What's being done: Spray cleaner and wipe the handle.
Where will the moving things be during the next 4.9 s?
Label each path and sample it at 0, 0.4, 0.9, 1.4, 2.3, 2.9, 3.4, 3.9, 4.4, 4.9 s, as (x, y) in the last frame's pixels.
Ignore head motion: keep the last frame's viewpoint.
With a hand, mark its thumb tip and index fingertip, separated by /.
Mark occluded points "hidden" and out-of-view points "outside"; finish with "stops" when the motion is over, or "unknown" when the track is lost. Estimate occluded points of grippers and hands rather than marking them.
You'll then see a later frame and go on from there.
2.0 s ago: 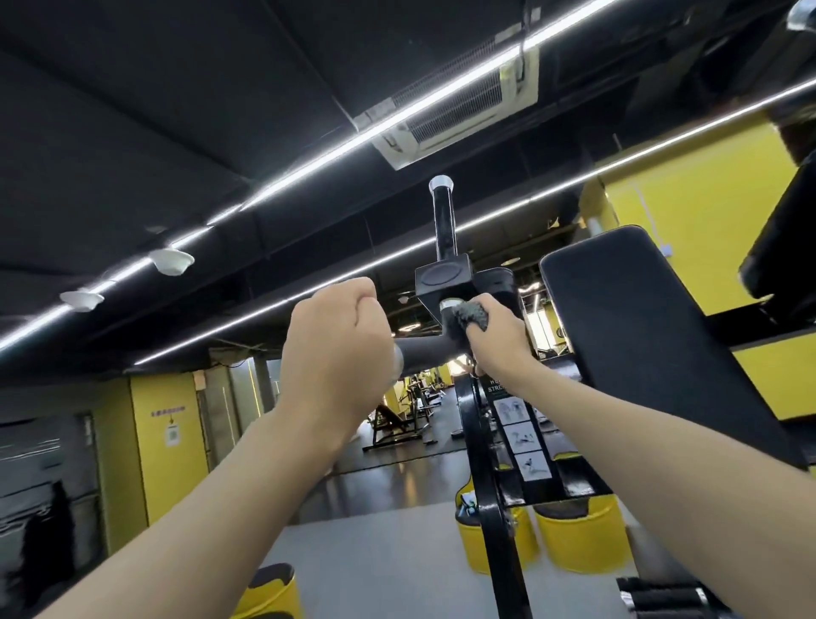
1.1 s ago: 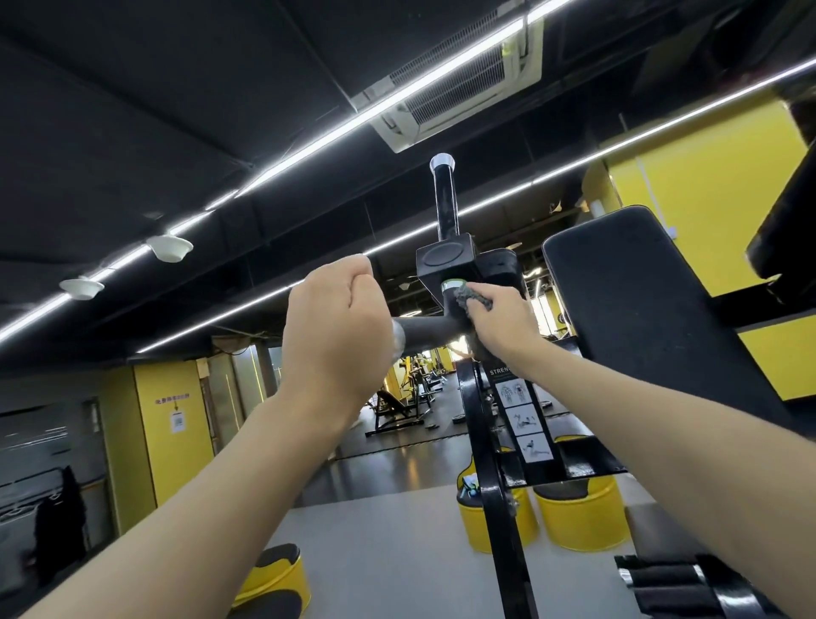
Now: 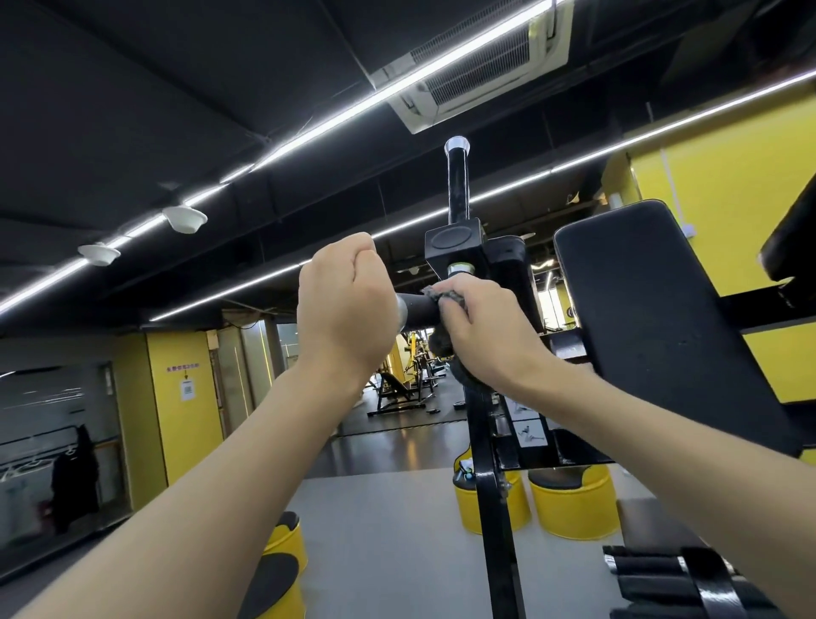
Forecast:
dark gray cleaning cloth: (453, 313) (449, 314) (442, 307) (458, 296) (493, 299) (487, 304) (483, 312) (477, 320) (490, 330) (471, 331)
right hand: (446, 294)/(428, 288) (443, 293)/(426, 294) (439, 291)/(422, 292) (462, 274)/(444, 273) (447, 288)/(431, 301) (414, 285)/(411, 307) (400, 282)/(413, 306) (396, 279)/(392, 301) (498, 313)/(489, 293) (474, 320)/(454, 309)

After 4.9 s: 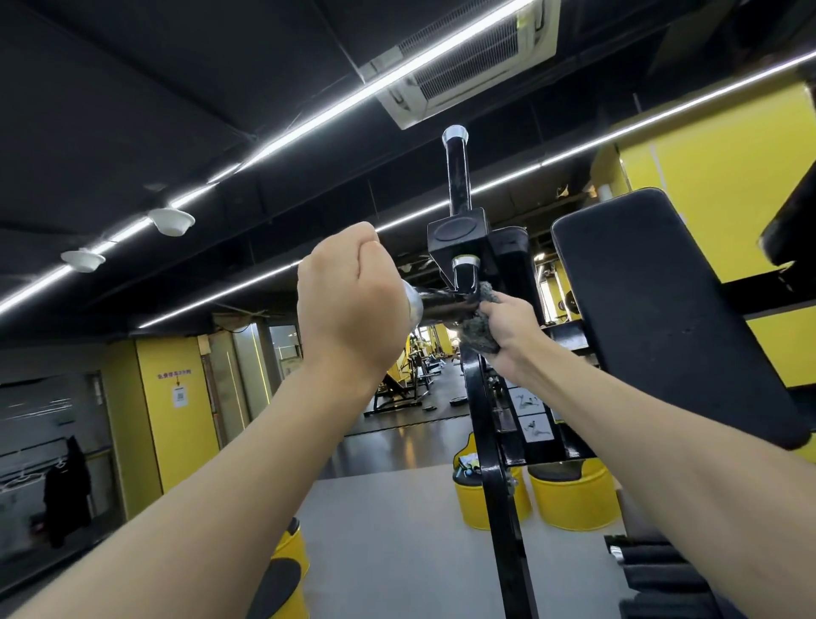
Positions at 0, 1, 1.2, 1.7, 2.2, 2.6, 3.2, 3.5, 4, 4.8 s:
dark gray cleaning cloth: (479, 325) (478, 337) (470, 344) (445, 381) (422, 355) (444, 276) (447, 283) (444, 291) (398, 308) (449, 297)
left hand: (368, 261)/(367, 288) (362, 258)/(372, 288) (360, 257)/(371, 287) (355, 312)/(379, 321) (429, 335)/(445, 332) (448, 277)/(443, 272) (439, 304)/(444, 281) (438, 321)/(442, 286) (401, 322)/(395, 285) (448, 322)/(450, 279)
right hand: (482, 314)/(461, 303) (471, 337)/(463, 319) (458, 340)/(454, 323) (428, 363)/(400, 357) (412, 370)/(404, 357) (402, 223)/(398, 268) (400, 229)/(406, 251) (379, 221)/(420, 237) (364, 215)/(396, 226) (365, 214)/(385, 245)

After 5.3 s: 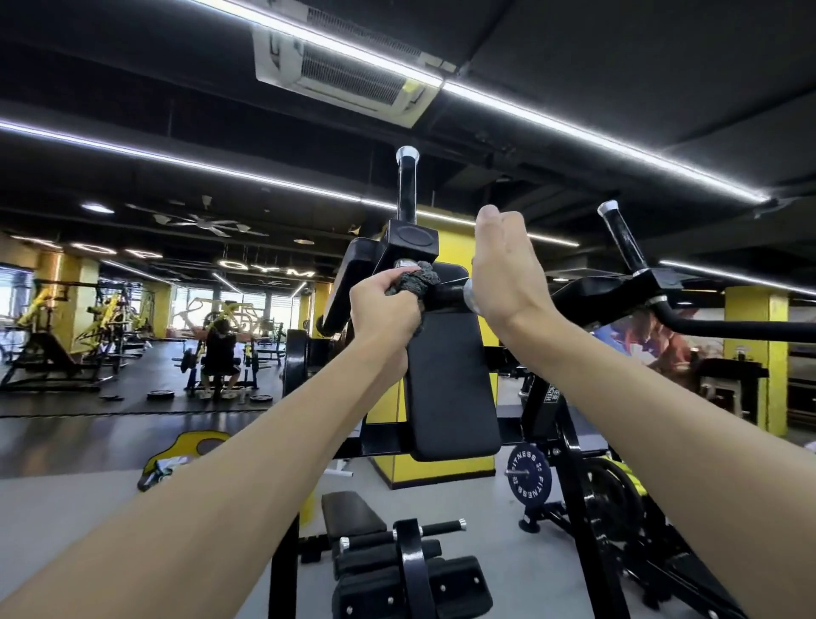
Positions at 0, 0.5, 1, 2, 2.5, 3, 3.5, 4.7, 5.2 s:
dark gray cleaning cloth: (416, 282) (480, 214) (451, 248) (470, 275) (458, 299) (445, 323) (448, 563) outside (608, 617)
clear spray bottle with teal cleaner: hidden hidden hidden hidden hidden hidden outside outside (641, 550)
left hand: (407, 310)/(429, 272) (474, 222)/(483, 226) (486, 220)/(487, 238) unknown
right hand: (488, 206)/(477, 239) (478, 188)/(468, 176) (438, 244)/(437, 247) (452, 266)/(461, 287) unknown

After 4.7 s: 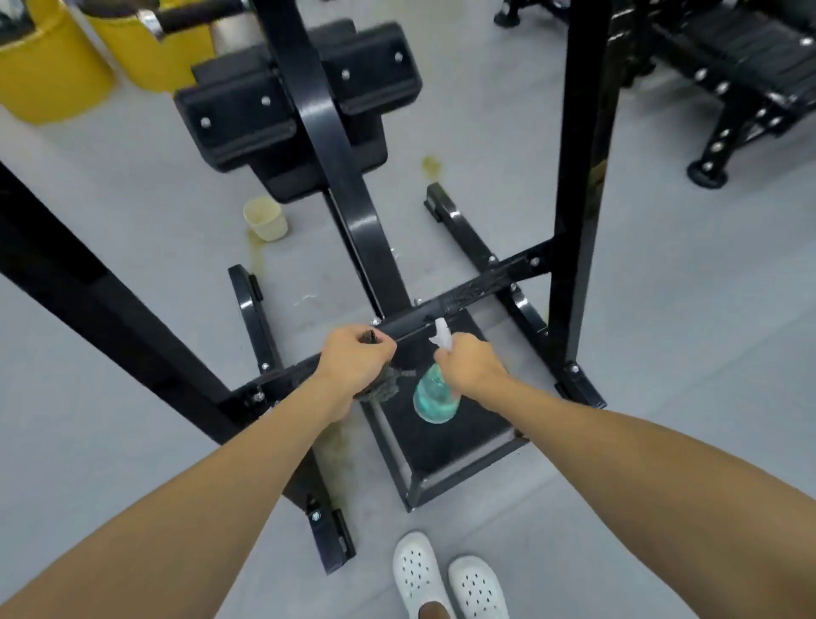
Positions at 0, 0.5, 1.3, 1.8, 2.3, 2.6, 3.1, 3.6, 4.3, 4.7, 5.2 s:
dark gray cleaning cloth: (380, 379) hidden hidden hidden hidden hidden hidden hidden (485, 426) (474, 434) (559, 224)
clear spray bottle with teal cleaner: (437, 385) hidden hidden hidden hidden hidden hidden hidden (497, 370) (496, 396) (734, 414)

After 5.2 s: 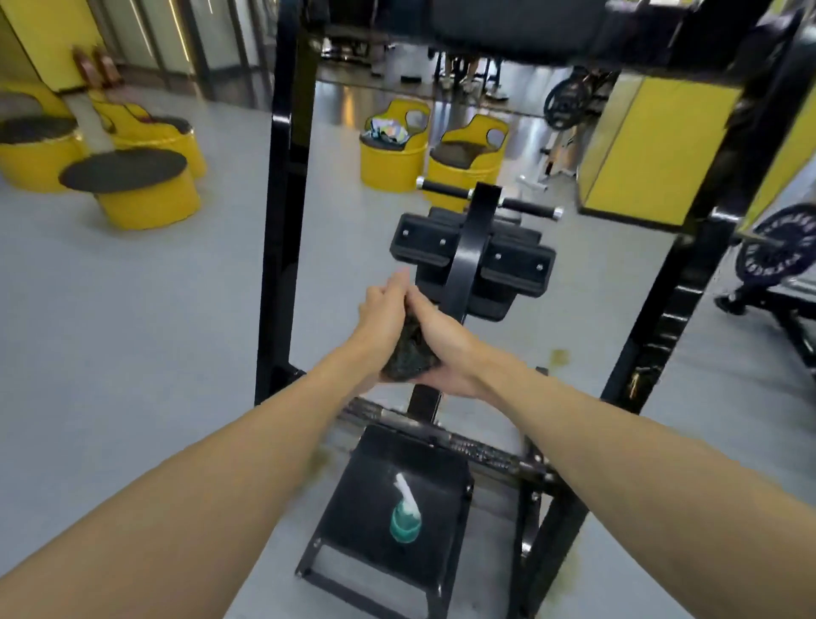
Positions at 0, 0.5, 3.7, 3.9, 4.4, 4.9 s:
dark gray cleaning cloth: (408, 350) outside hidden hidden hidden hidden
right hand: (400, 291)/(372, 305) outside unknown

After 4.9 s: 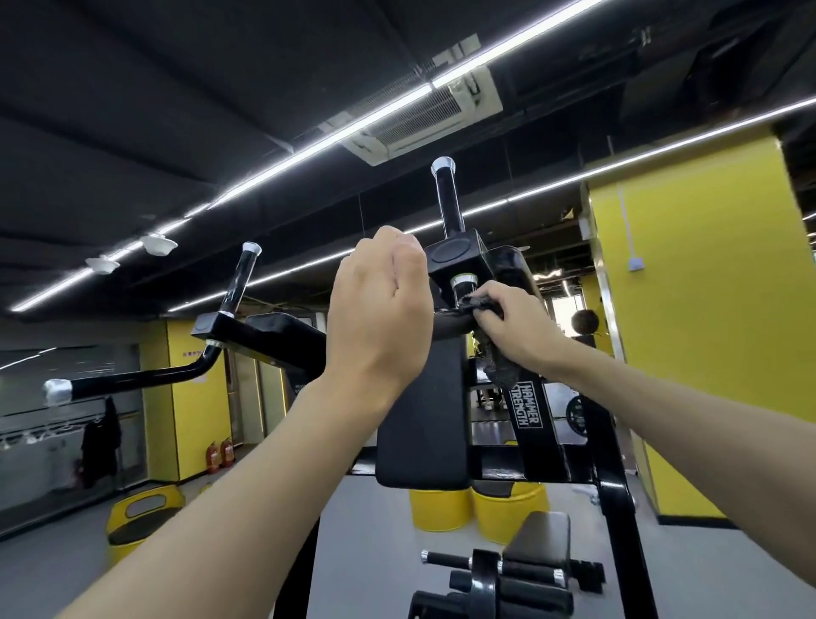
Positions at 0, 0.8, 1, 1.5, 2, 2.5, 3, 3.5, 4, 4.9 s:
dark gray cleaning cloth: (491, 338) (479, 345) (473, 351) (467, 353) (443, 374) (341, 254) (301, 318) (433, 306) (447, 317) (439, 332)
left hand: (401, 241)/(417, 274) (398, 241)/(415, 274) (398, 240)/(417, 273) (399, 246)/(415, 278) (401, 238)/(416, 279) (330, 168)/(401, 203) (312, 305)/(318, 293) (434, 304)/(420, 285) (437, 333)/(448, 303) (433, 348)/(440, 299)
right hand: (480, 307)/(467, 307) (483, 307)/(464, 299) (473, 306)/(451, 302) (471, 309)/(450, 304) (443, 315)/(404, 301) (346, 188)/(342, 180) (290, 265)/(325, 292) (371, 217)/(406, 247) (358, 222)/(412, 260) (375, 209)/(383, 277)

